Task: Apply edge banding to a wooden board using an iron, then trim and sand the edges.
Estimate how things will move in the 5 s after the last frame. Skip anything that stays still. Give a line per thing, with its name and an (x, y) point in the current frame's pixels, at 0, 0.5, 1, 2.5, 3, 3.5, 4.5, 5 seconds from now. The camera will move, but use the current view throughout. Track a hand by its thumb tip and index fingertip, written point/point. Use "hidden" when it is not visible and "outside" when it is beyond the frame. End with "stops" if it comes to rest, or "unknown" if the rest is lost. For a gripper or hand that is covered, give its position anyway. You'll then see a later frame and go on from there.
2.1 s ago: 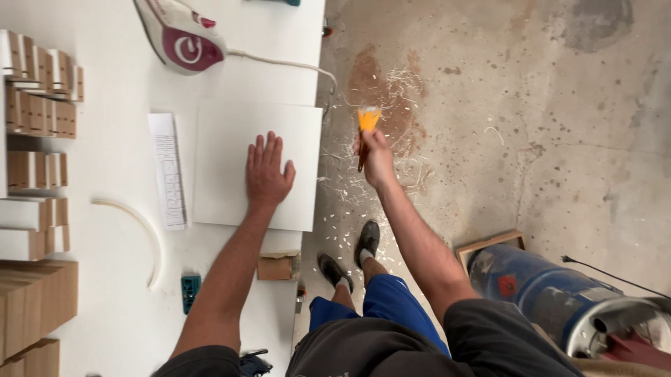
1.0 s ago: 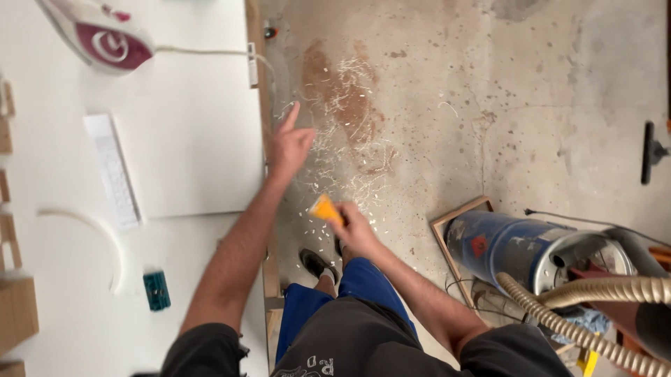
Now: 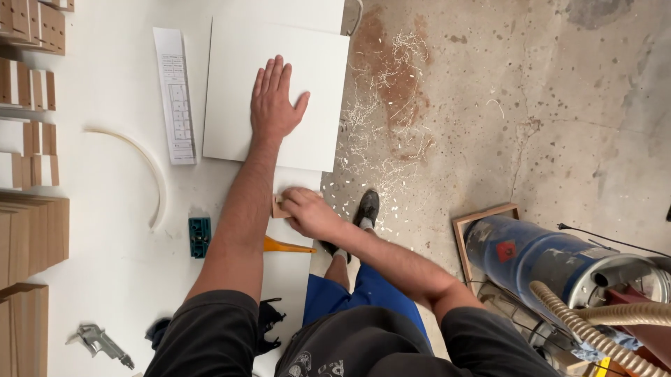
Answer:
sanding block: (285, 205) (354, 173) (338, 159) (341, 148) (344, 117) (354, 57) (351, 65) (337, 137)
right hand: (290, 217)/(284, 207) (358, 173)/(361, 164) (325, 167)/(335, 159) (329, 153)/(327, 146) (335, 120)/(334, 113) (346, 66)/(347, 56) (346, 59)/(338, 63) (327, 142)/(326, 144)

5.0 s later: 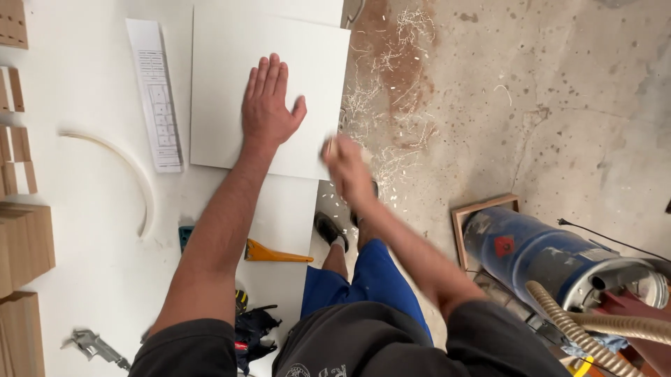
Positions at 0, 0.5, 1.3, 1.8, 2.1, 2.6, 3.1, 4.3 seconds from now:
sanding block: (338, 151) (314, 220) (294, 222) stops
white square board: (267, 96) (269, 99) (272, 93) (271, 95) (273, 95) (279, 96) (277, 93) (281, 110)
left hand: (299, 96)/(285, 64) (300, 96)/(285, 63) (276, 88)/(275, 69) (277, 89)/(274, 70) (278, 89)/(275, 70) (281, 91)/(277, 71) (281, 94)/(277, 72) (413, 176)/(417, 162)
right hand: (327, 159)/(326, 159) (301, 239)/(297, 229) (344, 32)/outside (352, 214)/(336, 206) (320, 176)/(326, 164) (338, 97)/(340, 102) (337, 13)/(336, 23) (404, 173)/(406, 151)

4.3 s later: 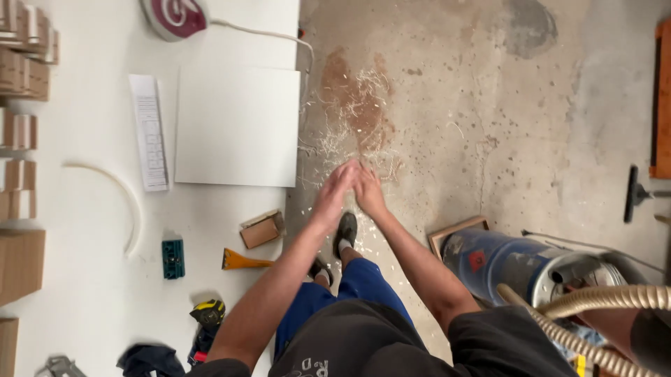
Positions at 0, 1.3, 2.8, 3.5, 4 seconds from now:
white square board: (237, 127) (267, 136) (236, 137) (237, 130) (237, 136)
teal edge trimmer: (173, 259) (173, 259) (240, 202) (310, 199) (304, 200)
left hand: (343, 167)/(351, 162) (210, 188)/(212, 170) (235, 205)/(242, 197) (280, 144)/(261, 120) (280, 150)/(261, 126)
right hand: (350, 179)/(350, 163) (350, 113)/(345, 104) (279, 159)/(277, 151) (312, 198)/(313, 182) (303, 196)/(305, 180)

